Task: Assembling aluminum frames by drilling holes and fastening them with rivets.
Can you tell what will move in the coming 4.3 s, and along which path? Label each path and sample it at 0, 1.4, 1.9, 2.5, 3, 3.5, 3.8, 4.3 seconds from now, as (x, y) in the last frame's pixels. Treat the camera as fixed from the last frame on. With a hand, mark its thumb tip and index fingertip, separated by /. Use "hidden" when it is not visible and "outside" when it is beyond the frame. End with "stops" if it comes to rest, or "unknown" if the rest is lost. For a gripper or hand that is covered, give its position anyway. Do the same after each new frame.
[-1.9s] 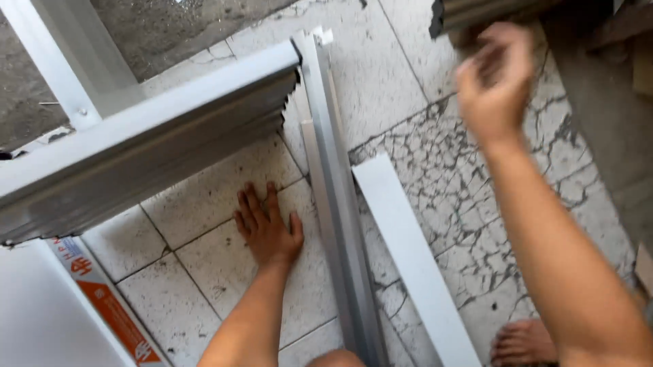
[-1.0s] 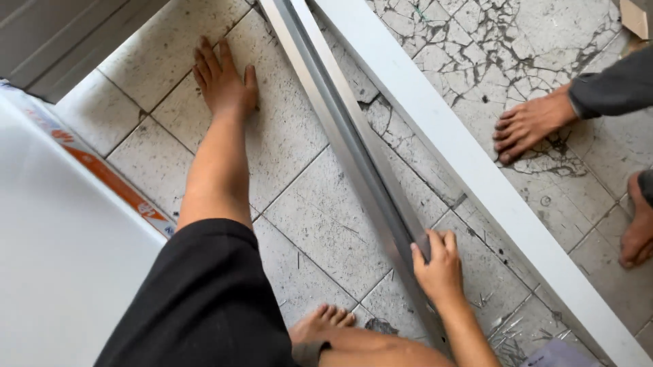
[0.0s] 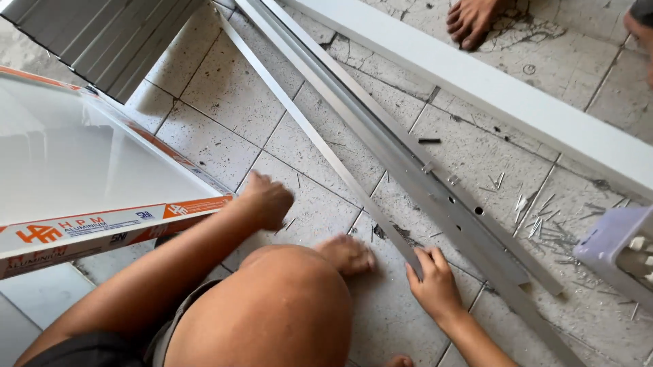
long aluminum square tube: (388, 226) hidden hidden (451, 352) (462, 355) (452, 346) (431, 339) (448, 353)
right hand: (407, 266)/(414, 247) outside unknown

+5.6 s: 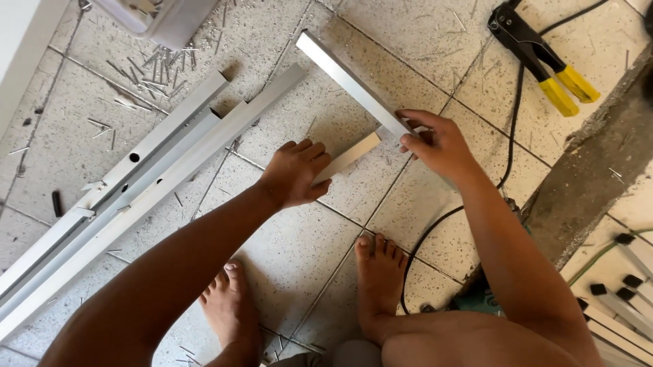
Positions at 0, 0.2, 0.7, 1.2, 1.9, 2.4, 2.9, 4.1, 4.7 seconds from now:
long aluminum square tube: (230, 250) (204, 248) (214, 265) (226, 266) (280, 215) (327, 160) (298, 194) (276, 202) (276, 202)
short aluminum tube with bracket: (380, 113) (381, 108) (394, 99) (400, 104) (393, 105) (392, 107) (401, 111) (390, 94) (391, 89)
teal electric drill: (488, 294) (488, 294) (488, 294) (488, 294) (488, 294) hidden hidden (442, 144) (431, 172)
left hand: (324, 180)/(322, 166) (325, 174)/(323, 162) (352, 152)/(340, 142) (358, 157)/(344, 150) (391, 130)/(403, 108) (386, 132)/(400, 112) (393, 141)/(412, 108) (393, 138)/(405, 102) (389, 136)/(407, 102)
right hand: (402, 141)/(398, 113) (399, 135)/(393, 108) (404, 127)/(403, 96) (407, 140)/(404, 112) (522, 216)/(551, 211) unknown

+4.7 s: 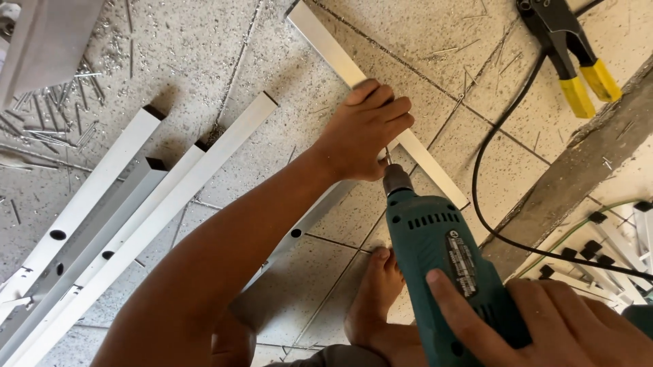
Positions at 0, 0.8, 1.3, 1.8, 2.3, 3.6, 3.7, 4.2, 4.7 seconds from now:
long aluminum square tube: (260, 271) (257, 271) (259, 267) (262, 272) (254, 303) outside outside outside outside
short aluminum tube with bracket: (382, 108) (381, 110) (380, 111) (382, 108) (386, 111) (387, 111) (387, 111) (389, 121) (389, 121)
teal electric drill: (449, 275) (435, 273) (435, 271) (435, 272) (444, 279) (466, 263) (468, 262) (558, 183) (547, 185)
left hand: (382, 167)/(403, 128) (384, 165)/(402, 129) (383, 166)/(403, 127) (384, 166)/(405, 127) (387, 167)/(407, 128) (399, 160)/(407, 136) (400, 164)/(408, 133) (400, 170)/(423, 109) (448, 231)/(456, 204)
right hand: outside/(426, 278) outside/(412, 274) (431, 343)/(410, 273) (432, 352)/(415, 274) (463, 322)/(414, 274) (541, 295)/(454, 233) (550, 305)/(475, 234) (553, 212)/(552, 189) (619, 114)/(641, 92)

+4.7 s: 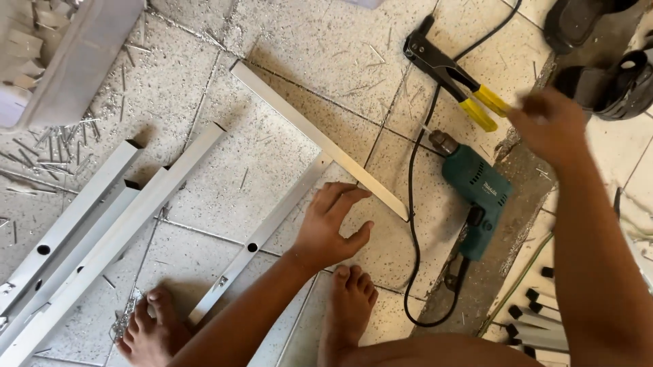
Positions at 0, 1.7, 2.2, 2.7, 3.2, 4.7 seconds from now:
yellow-handled rivet gun: (454, 80) (298, 258) (299, 244) (412, 222) (386, 228) (373, 206)
left hand: (370, 220)/(367, 193) (359, 243)/(341, 221) (373, 263)/(365, 235) (445, 239)/(423, 211) (377, 210)/(379, 210) (344, 182)/(350, 184)
right hand: (501, 120)/(517, 105) (384, 42)/(380, 45) (405, 221)/(403, 218) (378, 284)/(377, 235) (381, 264)/(354, 256) (361, 234)/(390, 228)

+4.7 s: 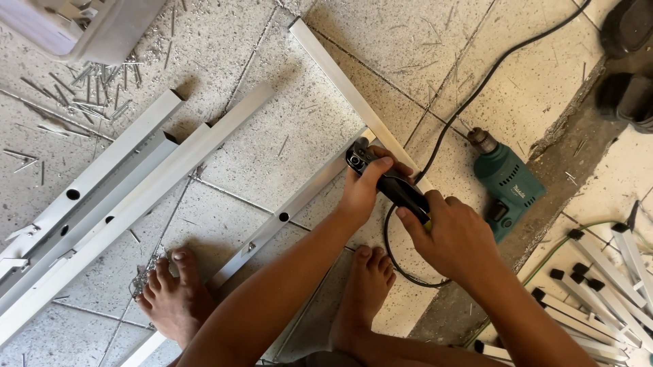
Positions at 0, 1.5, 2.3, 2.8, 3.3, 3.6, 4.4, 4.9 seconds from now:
yellow-handled rivet gun: (398, 189) (407, 177) (406, 183) (406, 197) (408, 191) (410, 185) (408, 194) (408, 191)
left hand: (394, 156)/(398, 160) (366, 167)/(383, 130) (392, 128)/(414, 143) (384, 138)/(409, 160) (382, 136)/(408, 159) (383, 132)/(410, 155) (371, 140)/(406, 162) (379, 133)/(407, 157)
right hand: (402, 211)/(427, 209) (424, 203)/(408, 212) (410, 196)/(414, 226) (408, 240)/(414, 230) (403, 245)/(415, 233) (404, 232)/(423, 237) (436, 255)/(458, 268) (423, 241)/(427, 245)

